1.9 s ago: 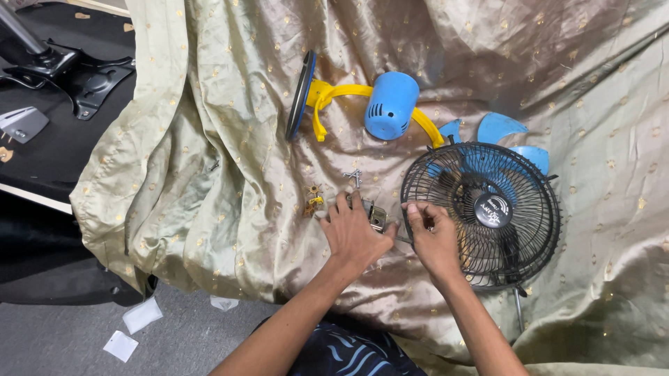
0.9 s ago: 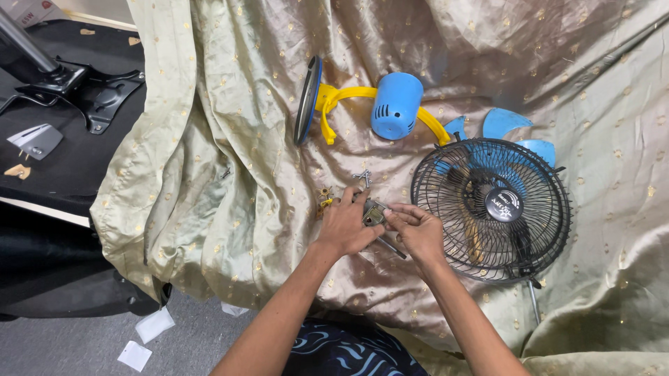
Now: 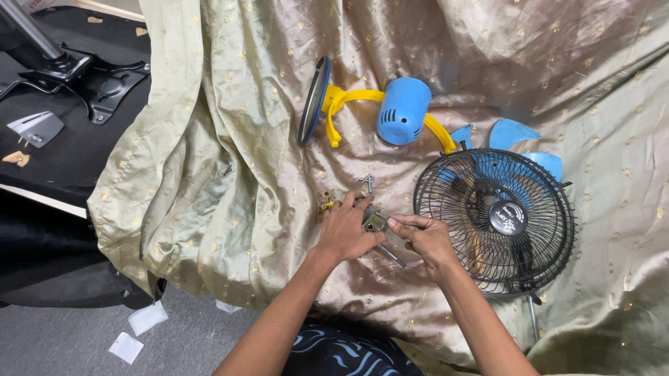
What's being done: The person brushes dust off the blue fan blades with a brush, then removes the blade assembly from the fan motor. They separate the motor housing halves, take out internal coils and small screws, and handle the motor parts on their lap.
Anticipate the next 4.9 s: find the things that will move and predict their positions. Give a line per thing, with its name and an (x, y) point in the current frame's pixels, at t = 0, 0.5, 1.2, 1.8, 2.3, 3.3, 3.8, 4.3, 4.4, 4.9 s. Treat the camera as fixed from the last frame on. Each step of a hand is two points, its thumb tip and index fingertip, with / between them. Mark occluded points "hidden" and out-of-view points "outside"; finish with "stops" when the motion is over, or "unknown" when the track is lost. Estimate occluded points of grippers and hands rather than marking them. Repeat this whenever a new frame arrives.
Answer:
metal fan motor with shaft: (372, 220) (371, 222) (365, 234) (370, 233) stops
long motor screw: (384, 217) (381, 217) (368, 208) (378, 222) (382, 228) stops
left hand: (381, 240)/(368, 196) (380, 243)/(368, 196) (365, 216)/(356, 185) (366, 219)/(367, 207) (364, 220)/(371, 210) (367, 221)/(371, 212) stops
right hand: (390, 224)/(390, 220) (387, 225)/(386, 218) (388, 232)/(381, 217) (388, 234)/(385, 224) (388, 237)/(388, 230) (386, 234)/(391, 236) (387, 235)/(391, 237) (386, 235)/(388, 243) (382, 232)/(388, 230) (390, 230)/(383, 208)

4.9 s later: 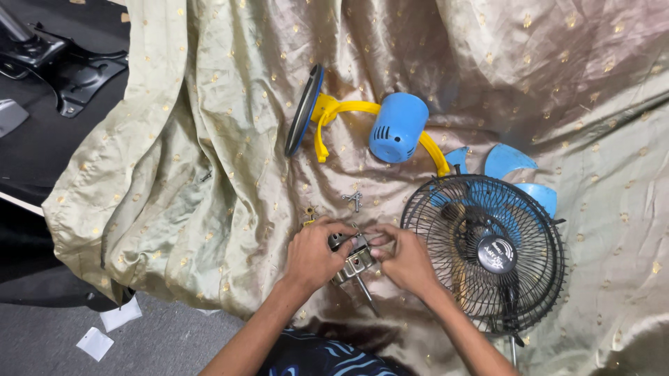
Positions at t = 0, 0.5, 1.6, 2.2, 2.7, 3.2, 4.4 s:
metal fan motor with shaft: (352, 257) (352, 256) (352, 254) (352, 249) (332, 237) (325, 236) (332, 248)
left hand: (351, 243)/(353, 233) (348, 246)/(351, 232) (360, 275)/(353, 226) (370, 271)/(358, 226) (330, 265)/(345, 209) (323, 263)/(324, 223) (332, 283)/(330, 243)
right hand: (373, 253)/(367, 228) (372, 249)/(371, 240) (369, 256)/(373, 259) (372, 262)/(374, 260) (348, 241)/(350, 225) (334, 248)/(343, 229) (336, 264)/(362, 238)

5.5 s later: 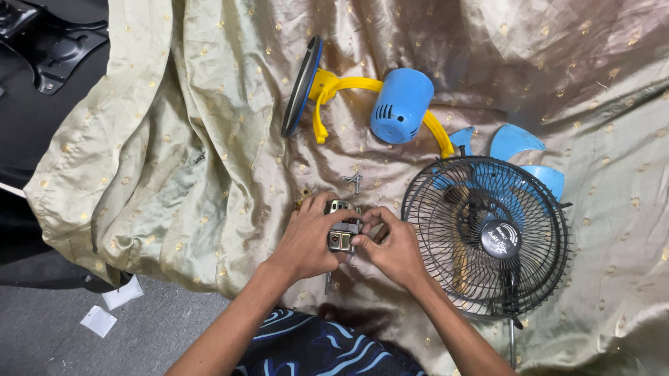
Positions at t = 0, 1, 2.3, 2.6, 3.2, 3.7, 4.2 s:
long motor screw: hidden (363, 233) hidden hidden (359, 226) (364, 222) (359, 218)
left hand: (342, 258)/(356, 217) (355, 243)/(348, 218) (357, 242)/(337, 220) (358, 245)/(340, 223) (356, 249)/(341, 229) (359, 244)/(343, 224) (359, 244)/(345, 224)
right hand: (352, 243)/(364, 222) (369, 242)/(364, 225) (360, 200)/(363, 190) (357, 196)/(364, 191) (363, 227)/(363, 226) (364, 221)/(370, 228) (364, 218)/(366, 225)

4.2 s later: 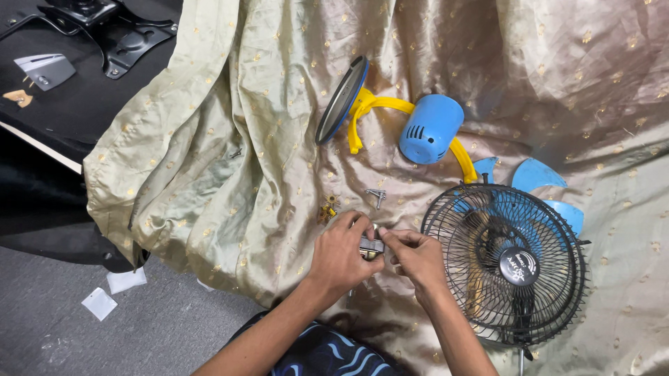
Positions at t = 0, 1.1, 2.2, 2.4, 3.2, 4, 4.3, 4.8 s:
left hand: (378, 256)/(367, 234) (377, 255)/(364, 242) (371, 260)/(365, 239) (369, 258)/(361, 239) (367, 260)/(347, 243) (370, 258)/(350, 244) stops
right hand: (383, 232)/(383, 240) (386, 234)/(384, 240) (381, 244)/(389, 249) (381, 240)/(389, 248) (380, 240)/(378, 234) (386, 240)/(389, 245) (387, 238)/(385, 241) (391, 243)/(387, 241)

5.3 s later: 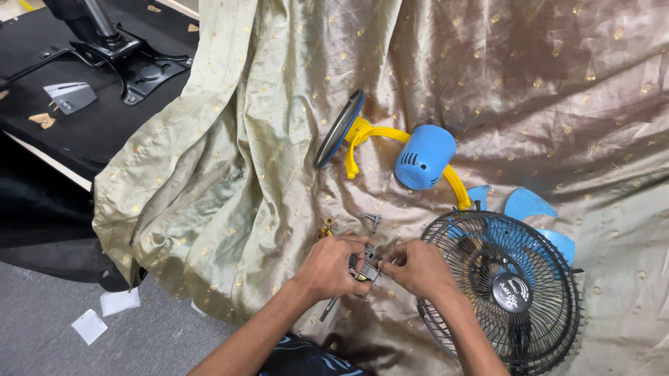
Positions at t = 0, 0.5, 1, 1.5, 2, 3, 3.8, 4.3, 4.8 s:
left hand: (363, 285)/(348, 272) (368, 281)/(365, 247) (372, 283)/(369, 240) (380, 293)/(360, 256) (374, 289)/(363, 265) (369, 288)/(360, 276) (372, 281)/(356, 278) (362, 280)/(356, 282) (361, 283)/(356, 286)
right hand: (383, 268)/(391, 261) (379, 262)/(381, 265) (377, 260)/(380, 258) (381, 269)/(378, 266) (384, 266)/(383, 263) (390, 272)/(396, 257) (369, 281)/(382, 260) (369, 281)/(375, 270) (368, 282)/(374, 277)

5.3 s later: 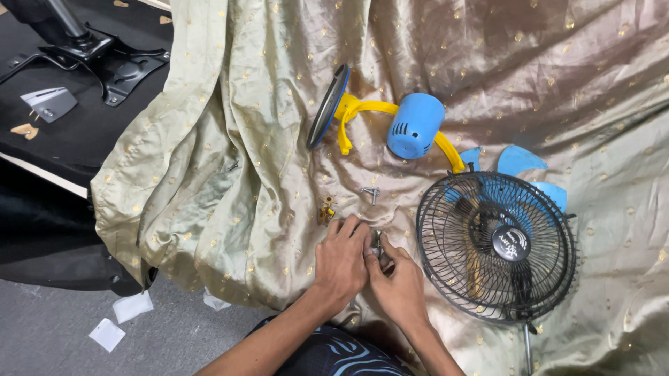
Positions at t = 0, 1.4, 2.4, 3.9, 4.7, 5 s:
long motor screw: hidden (380, 241) (386, 234) (382, 231) (384, 227) (384, 225)
left hand: (370, 246)/(365, 241) (372, 264)/(358, 247) (384, 253)/(373, 240) (385, 250)/(371, 241) (386, 251)/(370, 242) (383, 245)/(371, 240)
right hand: (370, 254)/(385, 233) (383, 242)/(383, 235) (389, 235)/(394, 232) (385, 231)/(386, 233) stops

